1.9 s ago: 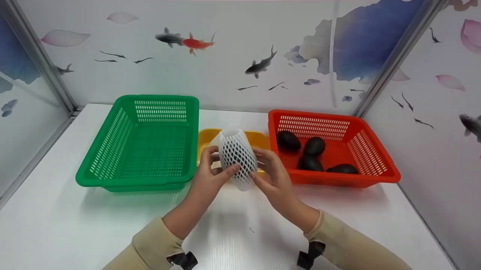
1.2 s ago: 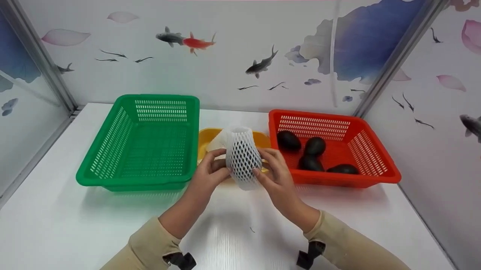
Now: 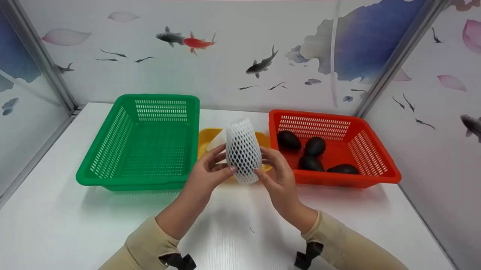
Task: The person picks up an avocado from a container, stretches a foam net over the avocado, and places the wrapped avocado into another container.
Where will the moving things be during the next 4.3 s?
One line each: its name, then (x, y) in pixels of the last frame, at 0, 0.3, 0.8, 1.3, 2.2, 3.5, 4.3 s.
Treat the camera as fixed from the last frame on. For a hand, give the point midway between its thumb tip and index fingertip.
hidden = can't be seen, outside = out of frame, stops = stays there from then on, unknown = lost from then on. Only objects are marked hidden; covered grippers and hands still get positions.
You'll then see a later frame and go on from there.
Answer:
avocado in white foam net: (243, 151) (243, 151) (236, 146) (210, 135) (176, 115) (177, 128) (181, 132)
left hand: (237, 157) (238, 159) (233, 149) (216, 134) (178, 114) (183, 128) (183, 131)
right hand: (259, 159) (256, 161) (250, 153) (225, 148) (182, 182) stops

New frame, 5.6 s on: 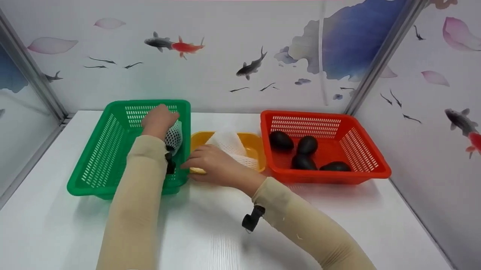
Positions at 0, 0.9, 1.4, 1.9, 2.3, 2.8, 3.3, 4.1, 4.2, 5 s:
left hand: (177, 118) (214, 119) (248, 132) (276, 162) (281, 177) (283, 175) (284, 176) (285, 176) (285, 176) (284, 164)
right hand: (190, 173) (242, 146) (272, 135) (286, 131) (288, 130) (287, 131) (280, 137) (277, 142) stops

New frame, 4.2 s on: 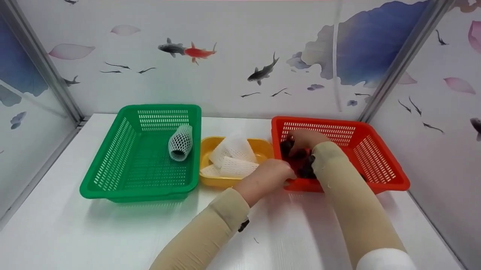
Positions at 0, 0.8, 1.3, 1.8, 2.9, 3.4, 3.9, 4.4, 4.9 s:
dark avocado: (289, 146) (291, 146) (293, 146) (284, 149) (262, 155) (252, 167) (245, 177) (245, 189) (243, 199)
left hand: (296, 185) (295, 172) (284, 158) (281, 155) (264, 156) (257, 165) (249, 177) (249, 189) (246, 197)
right hand: (289, 150) (292, 151) (294, 149) (287, 152) (263, 155) (258, 167) (255, 178) (256, 191) (251, 201)

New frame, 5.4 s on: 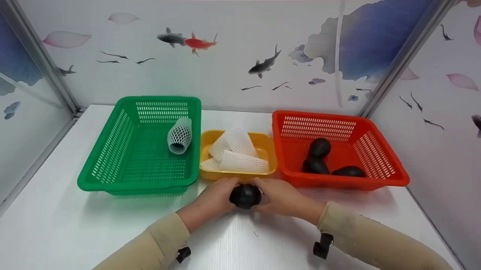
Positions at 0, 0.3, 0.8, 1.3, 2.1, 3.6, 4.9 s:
dark avocado: (245, 196) (247, 196) (245, 198) (245, 199) (245, 201) (243, 208) (251, 196)
left hand: (244, 196) (245, 196) (245, 199) (245, 201) (246, 200) (243, 207) (247, 196)
right hand: (252, 196) (254, 197) (254, 198) (253, 200) (253, 201) (251, 206) (258, 199)

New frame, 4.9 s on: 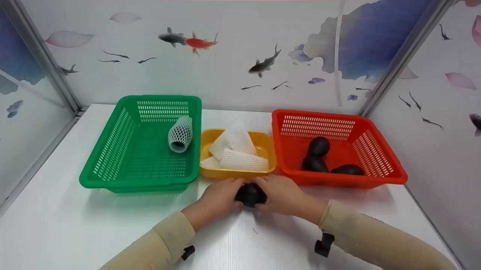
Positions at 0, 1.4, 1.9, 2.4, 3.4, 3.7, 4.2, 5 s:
white foam net sleeve: (244, 160) (244, 160) (244, 160) (243, 161) (248, 161) (247, 165) (247, 172) (242, 186)
left hand: (247, 194) (243, 172) (242, 164) (241, 163) (244, 158) (245, 157) (245, 169) (235, 184)
right hand: (257, 196) (255, 169) (254, 163) (255, 164) (251, 152) (250, 153) (255, 158) (266, 179)

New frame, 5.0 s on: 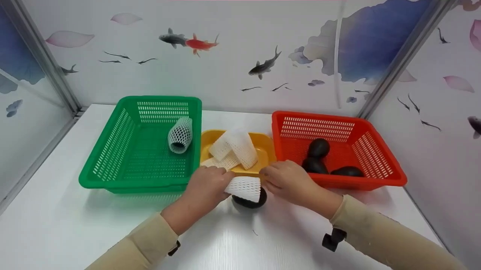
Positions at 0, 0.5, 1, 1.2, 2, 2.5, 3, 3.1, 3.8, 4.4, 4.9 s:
dark avocado: (252, 201) (257, 197) (256, 197) (260, 195) (272, 194) (269, 197) (265, 198) (264, 198) (257, 195) (255, 196) (252, 194)
white foam net sleeve: (242, 187) (238, 191) (235, 191) (236, 192) (230, 195) (235, 197) (243, 198) (243, 198) (241, 196) stops
left hand: (236, 185) (231, 190) (228, 195) (230, 196) (227, 198) (232, 199) (237, 199) (237, 199) (237, 199) (237, 196) (242, 194)
right hand: (266, 180) (259, 197) (260, 195) (261, 196) (275, 195) (274, 198) (269, 200) (268, 200) (261, 198) (266, 200) (263, 199)

